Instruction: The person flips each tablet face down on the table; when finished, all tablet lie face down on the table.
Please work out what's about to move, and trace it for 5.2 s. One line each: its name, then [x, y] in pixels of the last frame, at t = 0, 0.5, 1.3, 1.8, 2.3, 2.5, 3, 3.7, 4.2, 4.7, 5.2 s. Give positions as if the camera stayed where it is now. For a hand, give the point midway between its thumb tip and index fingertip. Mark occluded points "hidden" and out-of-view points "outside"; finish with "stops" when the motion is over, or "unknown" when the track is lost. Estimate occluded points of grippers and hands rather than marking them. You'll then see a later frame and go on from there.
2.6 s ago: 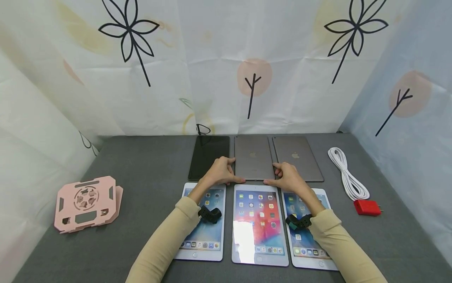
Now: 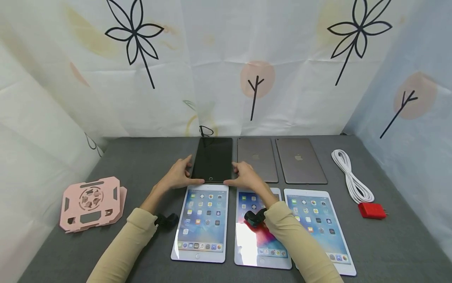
gray tablet with black front: [213, 159] [213, 159] [213, 159] [212, 155] [213, 155] [216, 155] [228, 152] [240, 151] [237, 150] [234, 148] [229, 149]
left hand: [194, 168] [196, 169] [197, 170] [197, 170] [199, 171] [203, 171] [217, 171] [232, 173] [231, 172] [229, 169] [219, 143]
right hand: [228, 173] [226, 174] [226, 172] [223, 163] [225, 162] [227, 161] [239, 159] [247, 155] [239, 153] [231, 152] [226, 152]

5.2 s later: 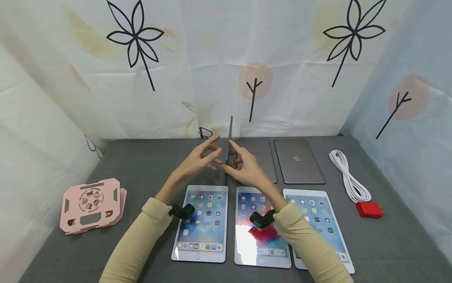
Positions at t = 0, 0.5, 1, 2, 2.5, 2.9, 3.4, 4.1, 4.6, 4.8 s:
gray tablet with black front: [229, 149] [227, 149] [220, 150] [214, 154] [211, 156] [214, 154] [214, 157] stops
left hand: [219, 144] [221, 149] [212, 151] [201, 156] [192, 161] [194, 161] [198, 164] [199, 170] stops
right hand: [225, 153] [222, 158] [221, 170] [220, 173] [222, 169] [226, 166] [227, 170] [225, 181] [225, 177] [226, 175]

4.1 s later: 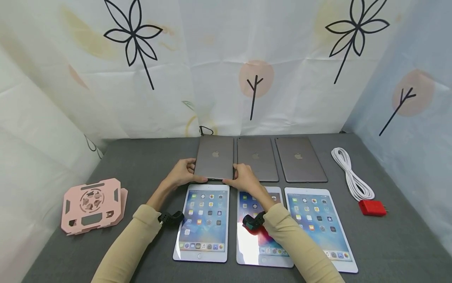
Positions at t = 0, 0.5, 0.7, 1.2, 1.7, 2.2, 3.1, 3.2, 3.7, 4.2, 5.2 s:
left hand: [200, 169] [200, 171] [200, 172] [200, 172] [200, 172] [199, 171] [261, 184] [267, 186] [284, 200] [291, 203] [292, 204]
right hand: [227, 180] [226, 176] [227, 174] [228, 181] [227, 179] [227, 182] [289, 194] [296, 195] [325, 199] [324, 201] [331, 196]

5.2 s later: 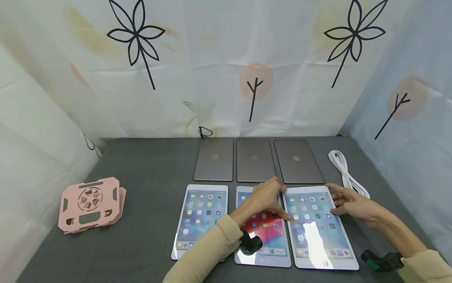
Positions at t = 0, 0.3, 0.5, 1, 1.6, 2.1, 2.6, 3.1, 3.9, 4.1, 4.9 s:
white and gold tablet with blue wallpaper: [318, 225] [319, 223] [320, 222] [319, 221] [324, 221] [324, 220] [323, 219] [321, 219] [314, 218] [311, 218] [304, 215]
left hand: [289, 205] [289, 204] [289, 203] [289, 203] [297, 208] [299, 211] [302, 212] [304, 208] [308, 182] [306, 182] [298, 183]
right hand: [328, 198] [328, 194] [329, 193] [328, 189] [330, 185] [330, 182] [324, 180] [321, 178] [313, 181] [309, 183] [301, 194]

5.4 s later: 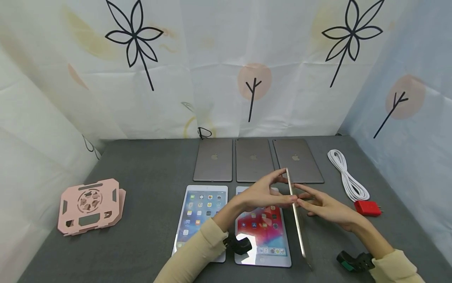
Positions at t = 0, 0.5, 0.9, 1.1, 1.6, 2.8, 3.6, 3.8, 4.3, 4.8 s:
white and gold tablet with blue wallpaper: [299, 217] [295, 220] [298, 220] [301, 221] [309, 222] [321, 223] stops
left hand: [291, 184] [282, 187] [282, 188] [283, 190] [285, 197] [294, 203] [295, 203] [295, 203] [292, 201] [268, 198]
right hand: [296, 194] [296, 197] [301, 197] [307, 195] [314, 195] [324, 197] [323, 198] [323, 198] [306, 196] [283, 197]

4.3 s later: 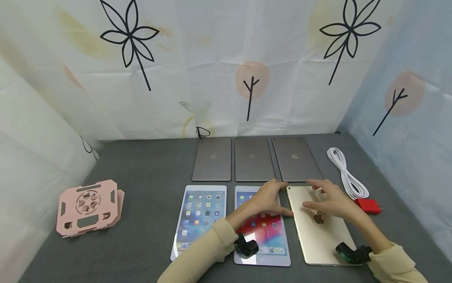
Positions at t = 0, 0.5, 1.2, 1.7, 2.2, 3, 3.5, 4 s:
white and gold tablet with red wallpaper: [261, 224] [261, 224] [261, 224] [261, 224] [261, 222] [266, 221] [276, 219] [282, 217]
left hand: [291, 200] [267, 198] [239, 200] [240, 201] [240, 201] [246, 203] [258, 203] [269, 203]
right hand: [305, 195] [282, 196] [271, 199] [273, 199] [275, 196] [279, 185] [283, 179] [283, 176]

